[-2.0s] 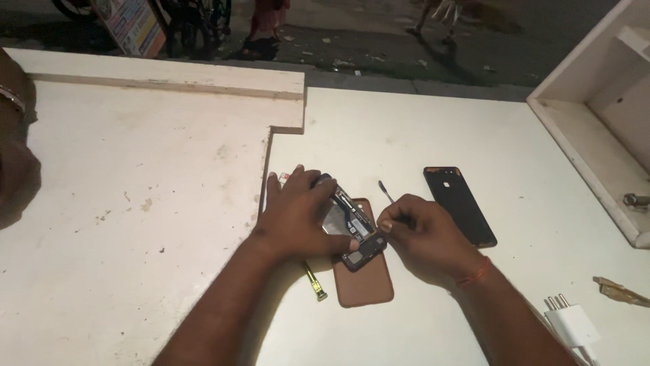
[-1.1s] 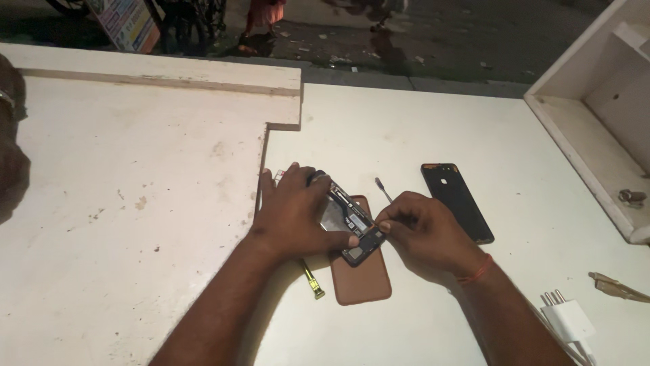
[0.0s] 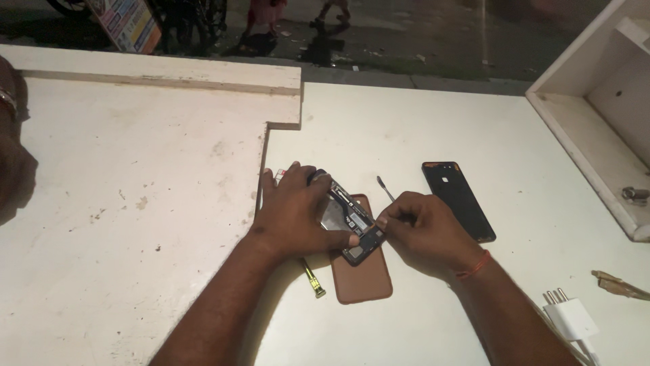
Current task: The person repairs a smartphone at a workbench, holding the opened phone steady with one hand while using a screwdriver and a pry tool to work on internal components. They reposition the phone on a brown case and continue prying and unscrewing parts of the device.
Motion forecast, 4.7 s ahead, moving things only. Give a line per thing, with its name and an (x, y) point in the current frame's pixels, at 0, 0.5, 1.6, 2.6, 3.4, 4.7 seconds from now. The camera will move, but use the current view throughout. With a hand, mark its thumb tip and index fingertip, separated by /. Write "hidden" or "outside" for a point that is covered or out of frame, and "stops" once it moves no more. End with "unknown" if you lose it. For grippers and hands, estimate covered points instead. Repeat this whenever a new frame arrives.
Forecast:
yellow-green screwdriver: (312, 279) (312, 279) (312, 279) (379, 189) (406, 194) (372, 220)
left hand: (349, 249)/(325, 183) (349, 248)/(323, 189) (334, 189)/(320, 163) (327, 174)/(334, 162) (337, 228)/(341, 179) (337, 255)/(334, 168)
right hand: (378, 221)/(384, 230) (378, 220)/(382, 229) (386, 217)/(381, 207) (395, 189)/(404, 183) (392, 208)/(432, 154) (364, 237)/(374, 192)

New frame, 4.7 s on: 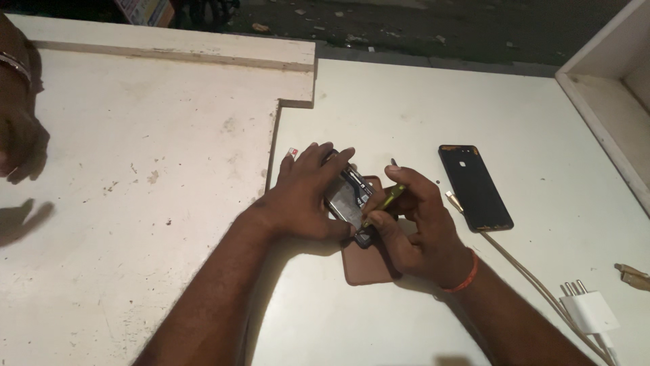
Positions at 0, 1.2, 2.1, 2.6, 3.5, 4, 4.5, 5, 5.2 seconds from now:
yellow-green screwdriver: (385, 202) (365, 220) (377, 211) (380, 207) (412, 179) (420, 180) (422, 179) (403, 200) (405, 200)
left hand: (347, 236)/(348, 150) (349, 237)/(345, 150) (351, 235)/(347, 160) (342, 244)/(349, 160) (341, 241)/(341, 164) (361, 221)/(349, 160) (362, 236)/(350, 161) stops
right hand: (376, 219)/(389, 174) (363, 236)/(363, 194) (368, 226)/(376, 183) (368, 226)/(381, 181) (390, 202)/(417, 146) (402, 194)/(423, 148) (407, 189)/(429, 145) (392, 215)/(404, 169) (393, 213)/(405, 168)

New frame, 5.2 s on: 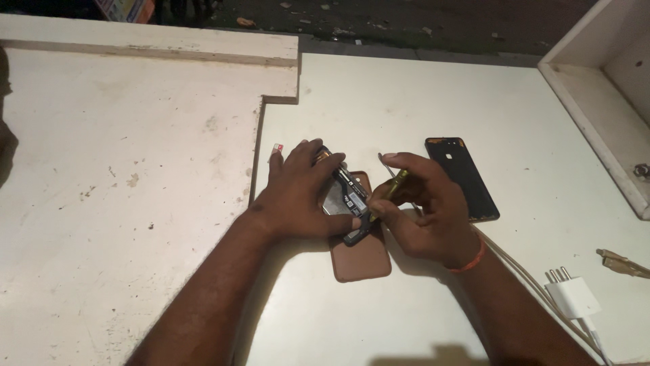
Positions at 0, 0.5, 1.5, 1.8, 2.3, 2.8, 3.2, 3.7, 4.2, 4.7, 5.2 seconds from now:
yellow-green screwdriver: (390, 192) (388, 193) (378, 213) (374, 213) (377, 203) (375, 204) (377, 204) (376, 205) (414, 171) (405, 177) (405, 177)
right hand: (379, 206)/(388, 161) (374, 210)/(383, 166) (370, 235)/(367, 189) (361, 236)/(362, 188) (366, 219)/(361, 180) (362, 226)/(362, 178) (373, 224)/(361, 180) (367, 221)/(358, 184) (399, 183)/(417, 135) (393, 185)/(405, 141) (391, 185)/(403, 142)

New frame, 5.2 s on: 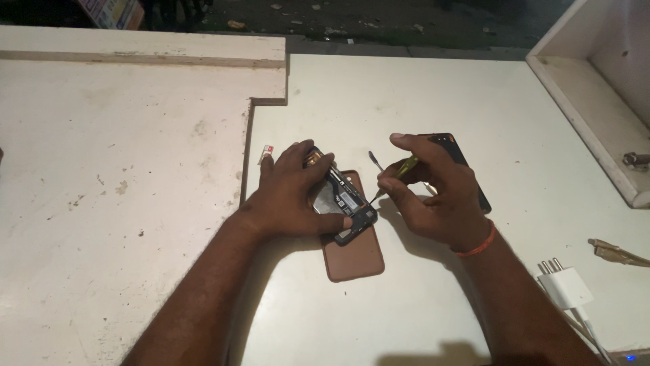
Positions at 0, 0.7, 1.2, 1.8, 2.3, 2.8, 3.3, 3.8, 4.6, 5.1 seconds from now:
yellow-green screwdriver: (398, 174) (398, 173) (394, 177) (386, 177) (386, 175) (377, 181) (386, 176) stops
left hand: (341, 230)/(325, 160) (342, 230)/(325, 158) (343, 231)/(326, 160) (340, 230)/(324, 160) (337, 231)/(323, 161) (339, 231)/(323, 160) (339, 233)/(322, 161) (338, 233)/(322, 162) (279, 142)/(277, 95) (332, 213)/(332, 170)
right hand: (384, 183)/(395, 139) (384, 183)/(394, 138) (378, 189)/(392, 141) (377, 187)/(379, 140) (374, 185)/(377, 147) (371, 193)/(364, 151) (375, 186)/(378, 147) (368, 191)/(381, 147) (375, 194)/(374, 151) (367, 196)/(373, 154)

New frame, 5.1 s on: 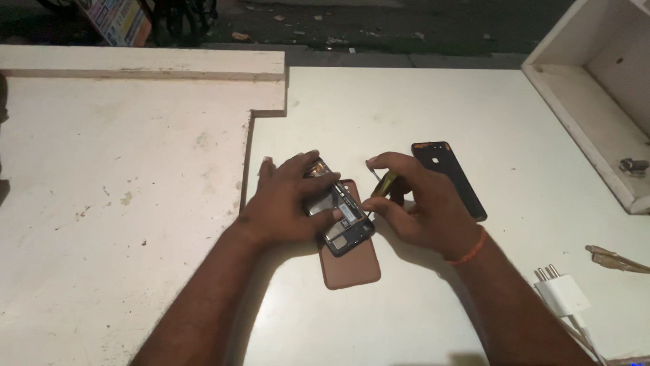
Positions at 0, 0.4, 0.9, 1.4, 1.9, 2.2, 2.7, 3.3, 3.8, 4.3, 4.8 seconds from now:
yellow-green screwdriver: (383, 187) (383, 183) (385, 181) (381, 182) (396, 179) (395, 181) (395, 180) (392, 183) stops
right hand: (368, 204)/(374, 163) (371, 205)/(372, 158) (371, 203)/(373, 158) (367, 200)/(376, 154) (374, 197)/(389, 148) (377, 198)/(390, 151) (375, 198)/(388, 150) (374, 200)/(384, 152) (379, 199)/(382, 153) (372, 199)/(381, 155) (377, 199)/(374, 151)

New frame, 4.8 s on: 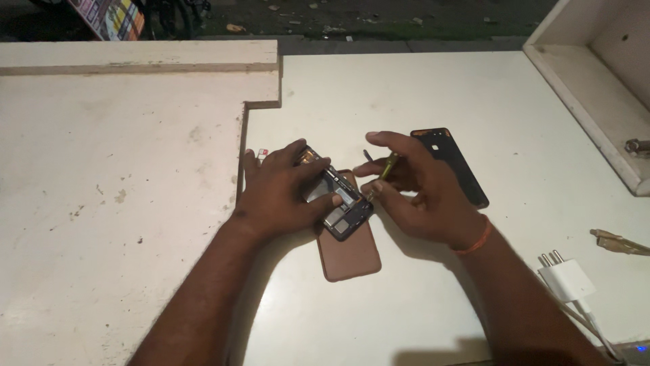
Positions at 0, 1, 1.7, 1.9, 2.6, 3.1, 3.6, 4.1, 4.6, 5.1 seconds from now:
opened smartphone: (331, 193) (329, 195) (327, 195) (325, 195) (327, 194) (327, 193) (308, 187) (308, 187) (308, 187) (322, 197)
yellow-green screwdriver: (386, 172) (384, 175) (383, 180) (386, 180) (379, 181) (386, 174) (347, 196) (270, 237) (326, 193) (363, 189)
left hand: (337, 206)/(323, 162) (336, 206)/(323, 162) (339, 206)/(325, 162) (339, 206)/(327, 162) (340, 205)/(327, 162) (339, 205)/(327, 162) (273, 129)/(266, 104) (249, 125)/(267, 102) (258, 125)/(266, 104) (338, 231)/(343, 170)
right hand: (376, 188)/(371, 140) (369, 195)/(369, 146) (368, 200)/(366, 153) (374, 194)/(368, 156) (363, 194)/(366, 154) (367, 188)/(376, 150) (342, 213)/(331, 183) (281, 239)/(271, 237) (339, 202)/(333, 191) (360, 203)/(363, 196)

